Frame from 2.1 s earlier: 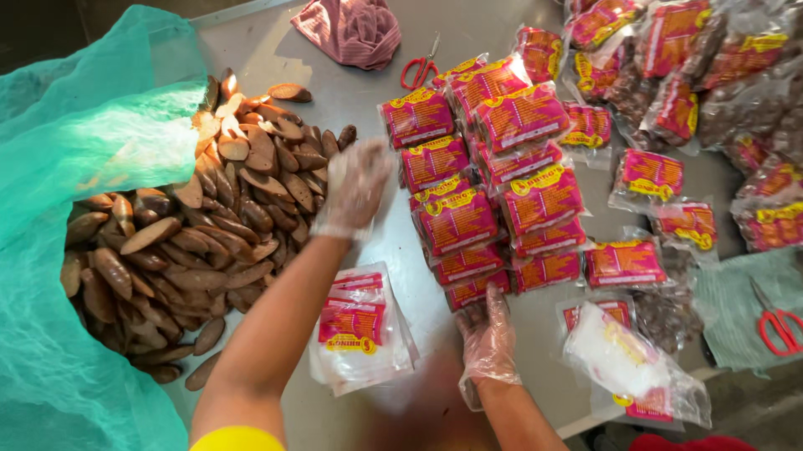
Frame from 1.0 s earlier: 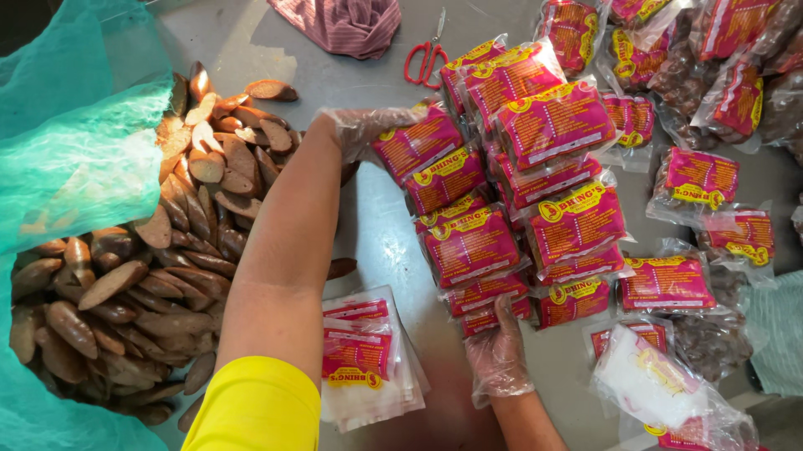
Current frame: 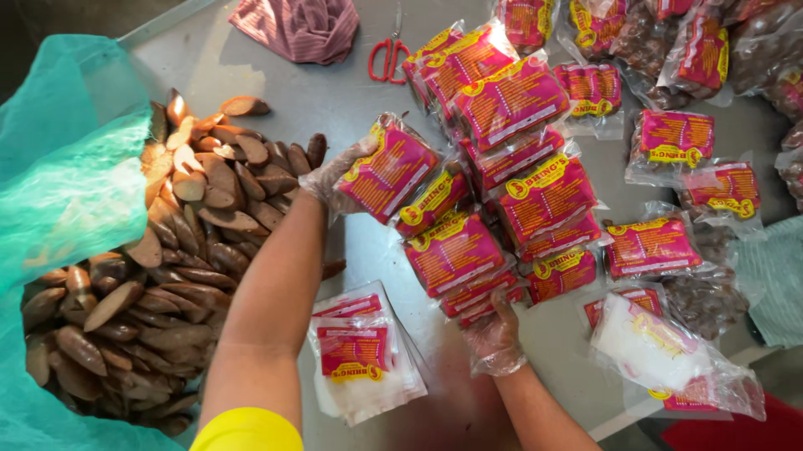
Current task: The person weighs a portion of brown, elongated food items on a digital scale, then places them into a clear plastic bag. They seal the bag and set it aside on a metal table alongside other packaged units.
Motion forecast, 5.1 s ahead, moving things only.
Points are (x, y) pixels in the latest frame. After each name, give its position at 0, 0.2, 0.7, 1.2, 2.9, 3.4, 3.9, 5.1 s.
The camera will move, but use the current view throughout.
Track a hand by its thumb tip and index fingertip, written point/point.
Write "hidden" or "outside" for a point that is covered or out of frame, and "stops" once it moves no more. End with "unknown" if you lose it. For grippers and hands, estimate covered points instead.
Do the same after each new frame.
stack of pink sausage packs: (433, 225) (432, 225) (421, 215) (422, 240) outside outside outside outside
tall stack of pink sausage packs: (521, 157) (521, 157) (521, 157) (521, 157) (521, 157) (521, 157) (521, 157) (544, 53)
left hand: (368, 139)/(395, 148) (371, 129)/(403, 142) (344, 111)/(407, 123) (331, 140)/(399, 145) outside outside outside outside/(469, 2)
right hand: (498, 294)/(484, 271) (495, 295)/(484, 271) (492, 295)/(473, 270) (503, 317)/(473, 282) outside unknown

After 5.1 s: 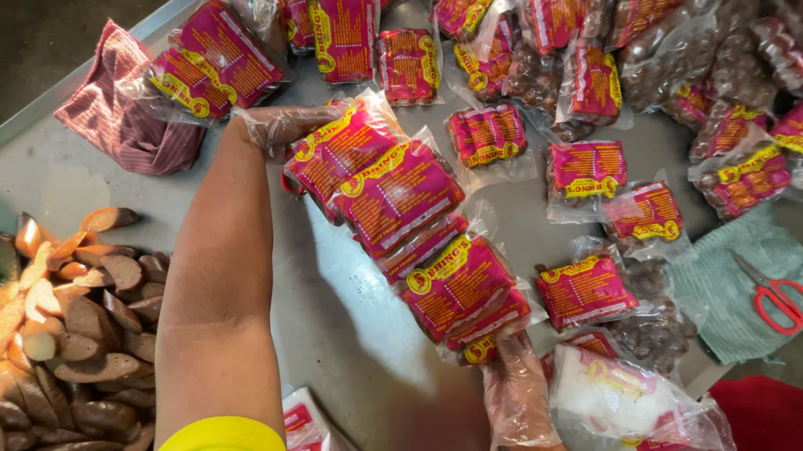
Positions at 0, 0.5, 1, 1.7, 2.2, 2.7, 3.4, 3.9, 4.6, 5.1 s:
tall stack of pink sausage packs: (412, 225) (401, 255) (397, 228) (399, 199) (346, 108) (341, 58) (350, 60) (341, 33) (345, 11) (345, 11)
stack of empty labeled plastic bags: (305, 423) (305, 423) (305, 423) (305, 423) (305, 423) (305, 423) (305, 423) (305, 423) (305, 423) (365, 378)
left hand: (338, 115)/(353, 123) (341, 122)/(368, 133) (334, 131)/(359, 138) (317, 136)/(339, 137) (205, 104)/(254, 86) (219, 110)/(256, 92) (277, 58)/(201, 32) (279, 41)/(220, 16) outside/(323, 445) (356, 386)/(352, 380)
right hand: (509, 333)/(506, 309) (513, 324)/(481, 296) (499, 312)/(463, 282) (509, 249)/(465, 230) (459, 52)/(428, 69) outside (372, 52)/outside outside (364, 277)/(350, 255) (374, 388)/(369, 361)

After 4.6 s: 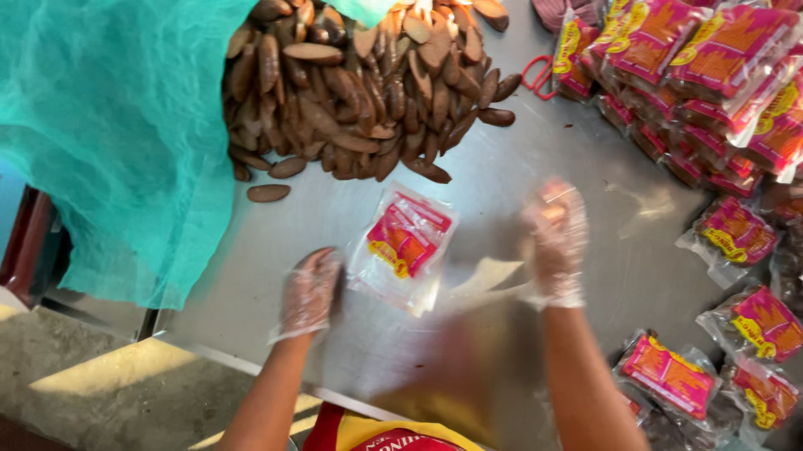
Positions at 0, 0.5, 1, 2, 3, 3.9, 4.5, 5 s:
stack of empty labeled plastic bags: (404, 247) (403, 252) (291, 306) (296, 284) (255, 277) (252, 252) (206, 223) (147, 209)
green mesh cover: (119, 119) (119, 119) (119, 119) (97, 61) outside outside stops
left hand: (336, 264)/(328, 251) (393, 249)/(385, 241) (272, 300)/(282, 282) (167, 203)/(184, 170) outside (238, 258)/(235, 235) (199, 240)/(217, 224) (23, 218)/(118, 196)
right hand: (530, 211)/(545, 190) (402, 265)/(416, 247) (292, 312)/(301, 297) (298, 288)/(313, 280) (256, 287)/(272, 280) (261, 288)/(290, 260) (208, 299)/(222, 260) (195, 230)/(211, 205)

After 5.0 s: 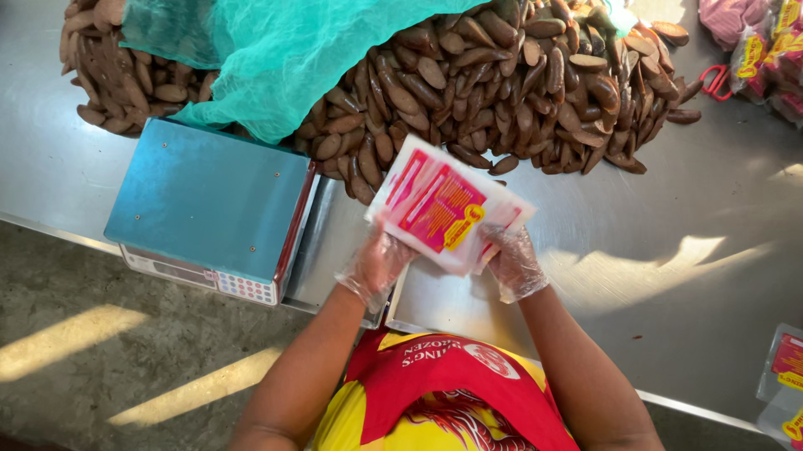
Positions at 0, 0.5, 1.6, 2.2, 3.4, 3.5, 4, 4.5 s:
stack of empty labeled plastic bags: (445, 209) (454, 292) (482, 285) (530, 260) (463, 229) stops
left hand: (381, 215)/(422, 197) (435, 285)/(439, 287) (472, 270)/(462, 259) (461, 228)/(473, 239) (417, 262)/(413, 235) (403, 262)/(401, 242) (377, 214)/(362, 189) (404, 175)/(354, 150)
right hand: (481, 229)/(482, 206) (486, 298)/(477, 287) (492, 291)/(492, 279) (523, 281)/(520, 271) (507, 296)/(499, 293) (516, 289)/(509, 284) (483, 281)/(476, 275) (442, 200)/(448, 175)

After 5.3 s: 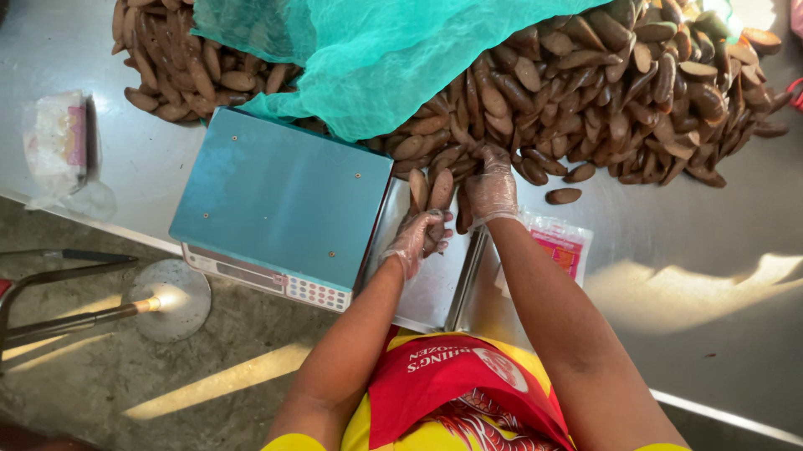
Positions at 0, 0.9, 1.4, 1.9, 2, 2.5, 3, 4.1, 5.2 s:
handful of brown sausage slices: (432, 194) (297, 174) stops
dark brown sausage slice: hidden (439, 177) (330, 174) (293, 189) stops
brown sausage slice: hidden hidden hidden hidden hidden hidden hidden (439, 237) (456, 257)
left hand: (439, 216)/(448, 214) (253, 206)/(217, 163) (260, 267)/(256, 259) (295, 306)/(295, 298) (316, 306)/(317, 299) (416, 280)/(417, 275) (453, 182)/(443, 168) (331, 231)/(330, 242) (416, 267)/(423, 248)
right hand: (470, 178)/(477, 154) (438, 193)/(438, 173) (335, 185)/(321, 164) (439, 175)/(443, 152) (448, 200)/(455, 171) (461, 226)/(452, 204) (465, 178)/(460, 156) (440, 240)/(443, 241) (443, 266)/(435, 248)

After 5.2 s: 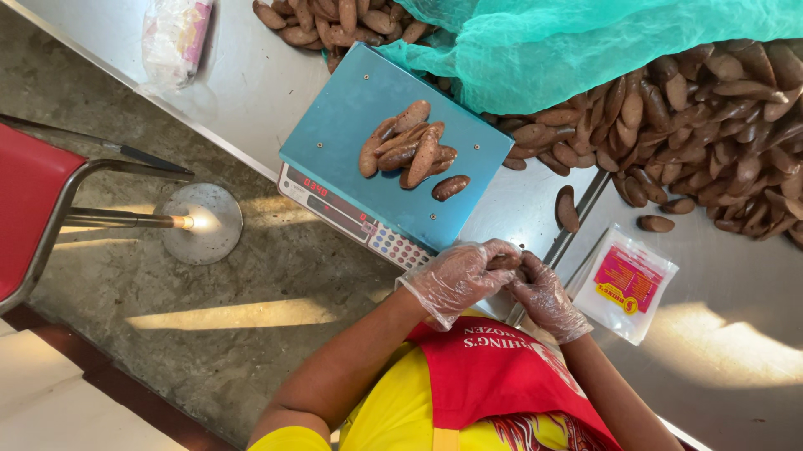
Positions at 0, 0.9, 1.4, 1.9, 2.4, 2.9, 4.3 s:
brown sausage slice: (503, 262) (346, 126) (366, 134) (367, 103) (236, 56) (262, 109) hidden
brown sausage slice: (522, 274) (511, 272) (503, 272) (496, 272) (503, 273) (499, 277) hidden
left hand: (506, 273)/(516, 257) (355, 130)/(357, 132) (377, 161)/(374, 136) (362, 119)/(355, 103) (246, 86)/(215, 48) (264, 112)/(262, 84) (454, 221)/(464, 207)
right hand: (508, 279)/(501, 259) (501, 285)/(500, 264) (498, 288)/(495, 269) (491, 286)/(489, 266) (496, 289)/(495, 269) (495, 292)/(491, 271) (522, 194)/(553, 167)

